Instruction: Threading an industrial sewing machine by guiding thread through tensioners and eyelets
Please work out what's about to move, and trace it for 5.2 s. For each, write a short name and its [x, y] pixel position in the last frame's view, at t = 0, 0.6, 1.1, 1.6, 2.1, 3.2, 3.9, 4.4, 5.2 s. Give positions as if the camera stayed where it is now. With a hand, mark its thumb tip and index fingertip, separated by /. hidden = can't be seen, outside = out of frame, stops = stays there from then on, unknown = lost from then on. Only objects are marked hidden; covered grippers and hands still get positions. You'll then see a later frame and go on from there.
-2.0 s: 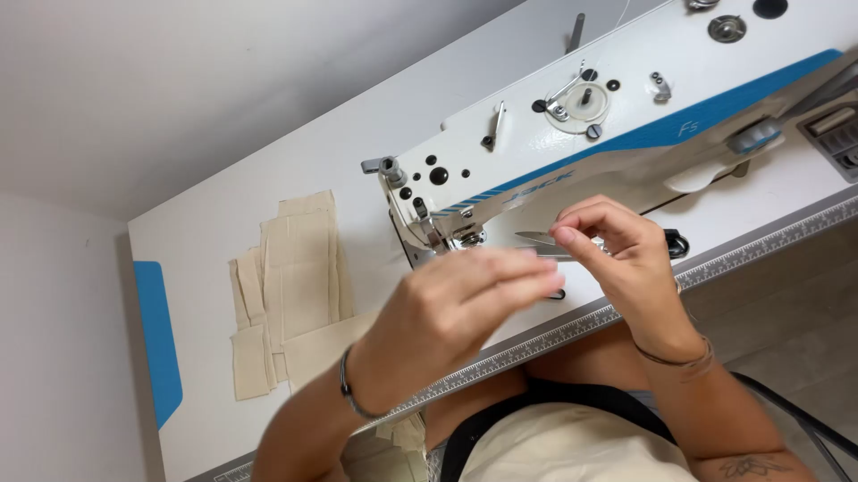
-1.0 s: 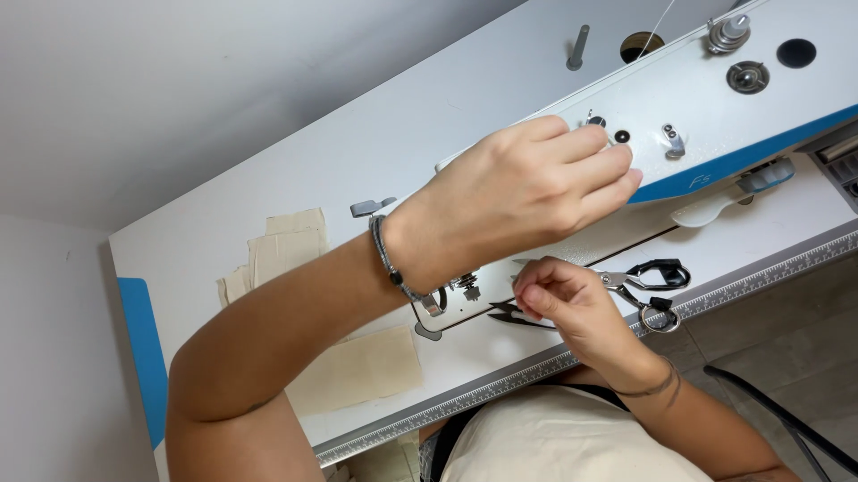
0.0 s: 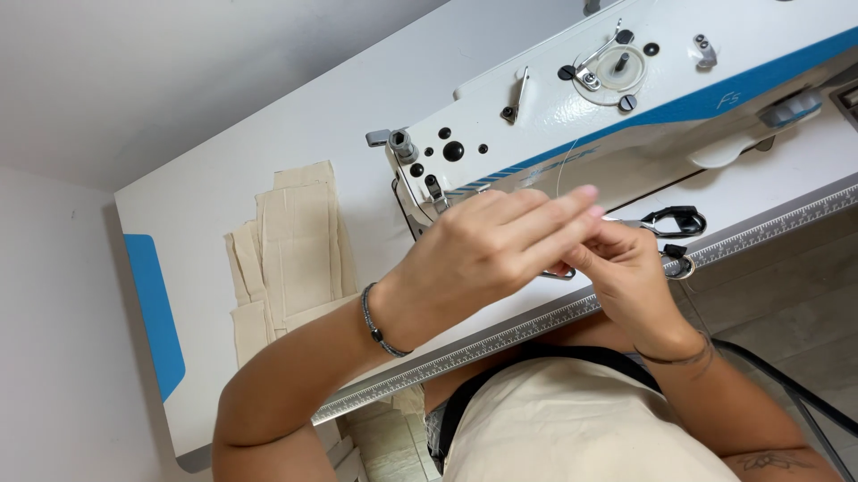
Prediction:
white sewing thread: [560, 174] [633, 118] outside outside outside [533, 56] [528, 68] [530, 68] [537, 39]
left hand: [550, 220]/[593, 214] outside/[521, 5] outside outside unknown
right hand: [561, 245]/[559, 256] [655, 155]/[652, 143] [626, 1]/[639, 18] outside/[617, 16] outside [586, 44]/[590, 45] [561, 68]/[566, 71] [552, 70]/[558, 65] [564, 44]/[566, 50]

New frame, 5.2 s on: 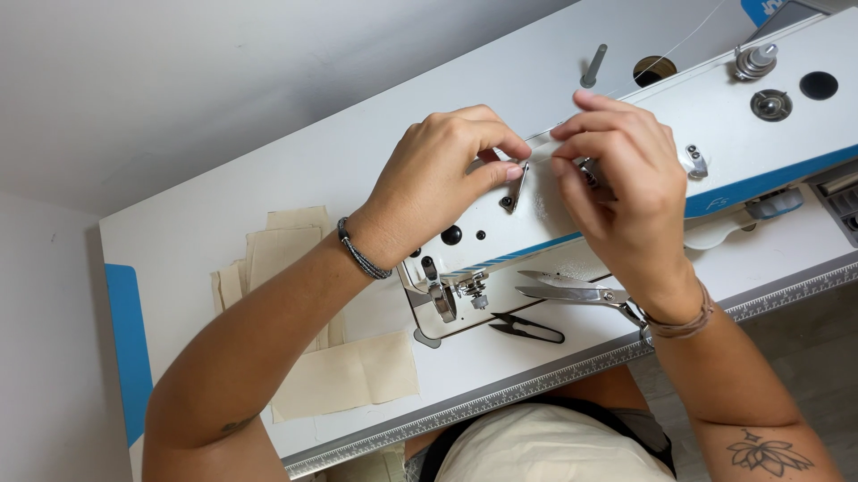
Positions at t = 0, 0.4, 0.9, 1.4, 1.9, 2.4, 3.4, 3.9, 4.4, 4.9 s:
white sewing thread: [539, 139] [533, 171] [530, 182] [528, 179] [527, 187] [532, 181] [532, 182] [533, 181] [528, 181] [518, 182]
left hand: [517, 171]/[526, 160] [510, 185]/[518, 182] [512, 185]/[517, 185] [511, 184]/[515, 184] [510, 186]/[512, 188] [511, 187]/[514, 186] [515, 185]/[518, 185] [515, 186]/[519, 183] [514, 183]/[515, 186] [501, 179]/[505, 186]
right hand: [565, 151]/[567, 158] [563, 167]/[551, 173] [551, 176]/[543, 183] [547, 172]/[545, 178] [544, 185]/[560, 191] [559, 170]/[560, 183] [560, 171]/[551, 182] [560, 170]/[553, 181] [548, 171]/[553, 180] [543, 183]/[582, 173]

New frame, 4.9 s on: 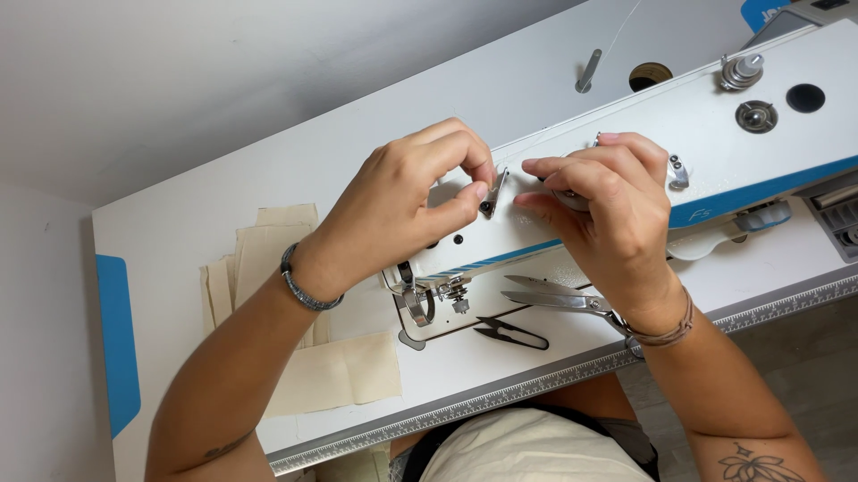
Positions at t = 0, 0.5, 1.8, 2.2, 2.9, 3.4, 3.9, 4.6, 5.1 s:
white sewing thread: [491, 187] [488, 190] [517, 165] [493, 191] [483, 218] [488, 207] [501, 209] [488, 251] [470, 260]
left hand: [473, 185]/[477, 192] [460, 197]/[471, 201] [450, 178]/[514, 167] [458, 191]/[471, 205] [477, 218]/[472, 221] [477, 198]/[468, 208] [485, 195]/[476, 209] [453, 276]/[439, 267] [439, 288]/[438, 281]
right hand: [519, 189]/[556, 180] [548, 216]/[592, 205] [539, 224]/[577, 221] [532, 223]/[569, 220] [493, 213]/[488, 218] [524, 216]/[530, 207] [509, 211]/[518, 205] [500, 268]/[496, 271] [475, 268]/[516, 276]

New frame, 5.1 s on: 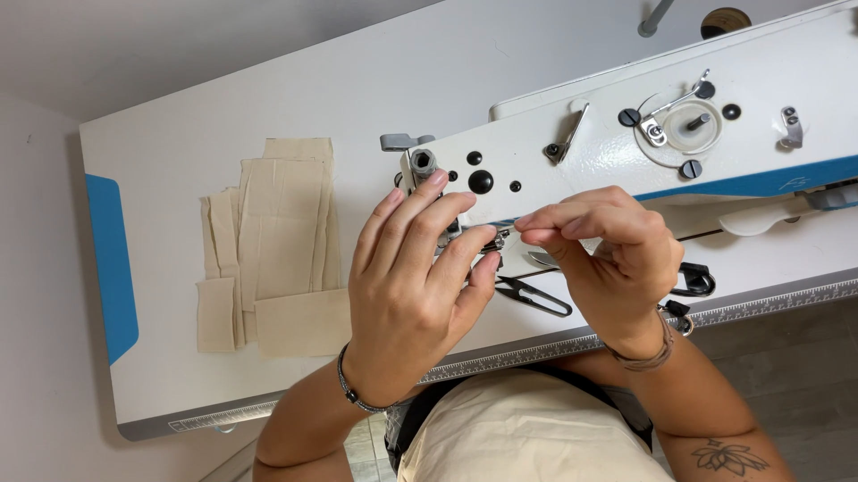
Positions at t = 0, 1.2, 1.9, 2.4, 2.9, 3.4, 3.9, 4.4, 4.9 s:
white sewing thread: [526, 214] [527, 208] [512, 234] [524, 219] [520, 222] [513, 222] [511, 221] [503, 229] [517, 226]
left hand: [490, 242]/[487, 235] [489, 274]/[488, 283] [499, 312]/[501, 311] [477, 262]/[474, 266] [449, 241]/[471, 278] [464, 235]/[472, 274] [471, 237]/[473, 254] [470, 243]/[478, 256] [479, 228]/[481, 239]
right hand: [527, 224]/[582, 236] [541, 249]/[577, 247] [524, 325]/[515, 315] [541, 290]/[540, 270] [537, 280]/[539, 262] [535, 272]/[538, 256] [534, 271]/[537, 255] [533, 274]/[539, 254] [526, 217]/[518, 230]

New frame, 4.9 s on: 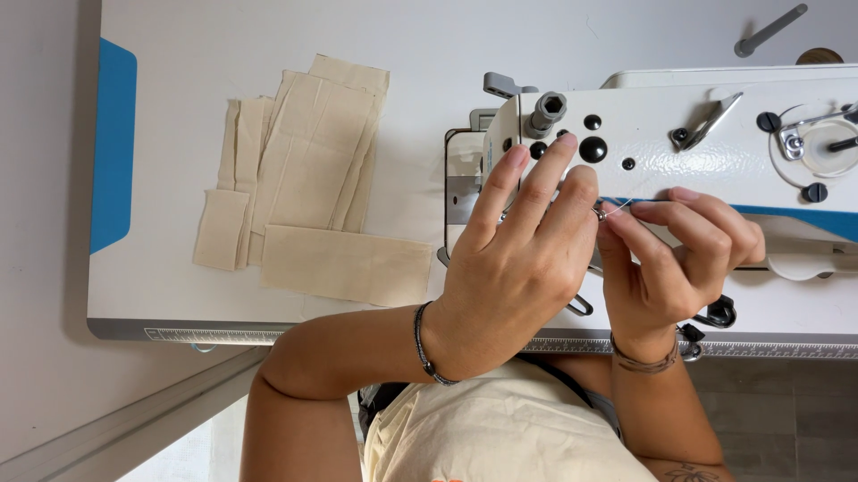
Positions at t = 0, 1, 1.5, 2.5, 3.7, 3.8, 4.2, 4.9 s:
white sewing thread: [618, 208] [614, 208] [583, 252] [569, 222] [571, 213] [570, 212] [570, 214] [554, 225]
left hand: [591, 197]/[576, 211] [593, 216]/[578, 227] [576, 307]/[574, 277] [513, 238]/[517, 215] [519, 212]/[522, 216] [519, 211]/[520, 216] [520, 208]/[522, 216] [511, 248]/[510, 240]
right hand: [621, 201]/[608, 213] [614, 222]/[605, 230] [574, 310]/[576, 313] [552, 240]/[540, 240] [583, 229]/[553, 227] [585, 231]/[554, 227] [583, 230]/[552, 227] [603, 256]/[571, 240]

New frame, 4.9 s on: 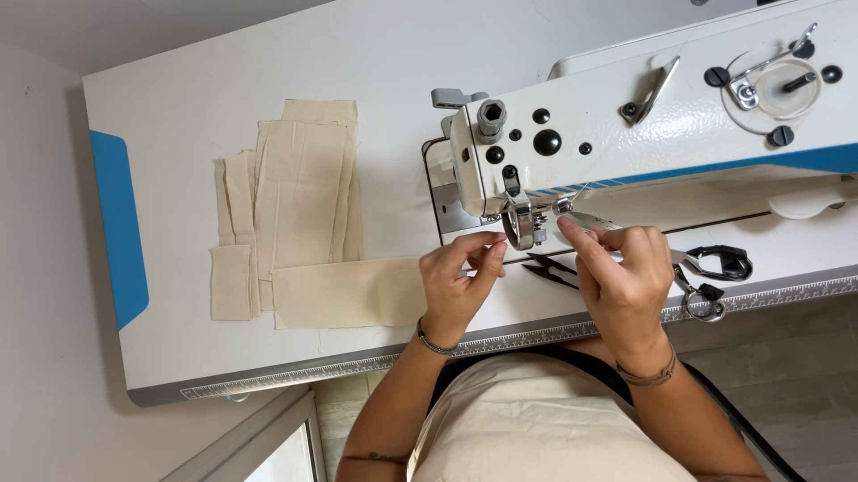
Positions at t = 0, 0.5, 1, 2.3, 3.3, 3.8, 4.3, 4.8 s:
white sewing thread: [543, 214] [531, 235] [517, 259] [557, 222] [498, 276] [541, 289] [533, 281] [523, 249]
left hand: [506, 245]/[504, 238] [510, 237]/[508, 226] [515, 240]/[525, 248] [577, 248]/[575, 239] [489, 298]/[495, 294] [523, 318]/[527, 315] [524, 299]/[528, 294] [522, 235]/[529, 232]
right hand: [599, 235]/[563, 226] [540, 257]/[526, 249] [498, 291]/[491, 280] [559, 221]/[553, 222] [499, 242]/[479, 240] [570, 229]/[555, 231] [536, 250]/[527, 244] [524, 261]/[513, 262]

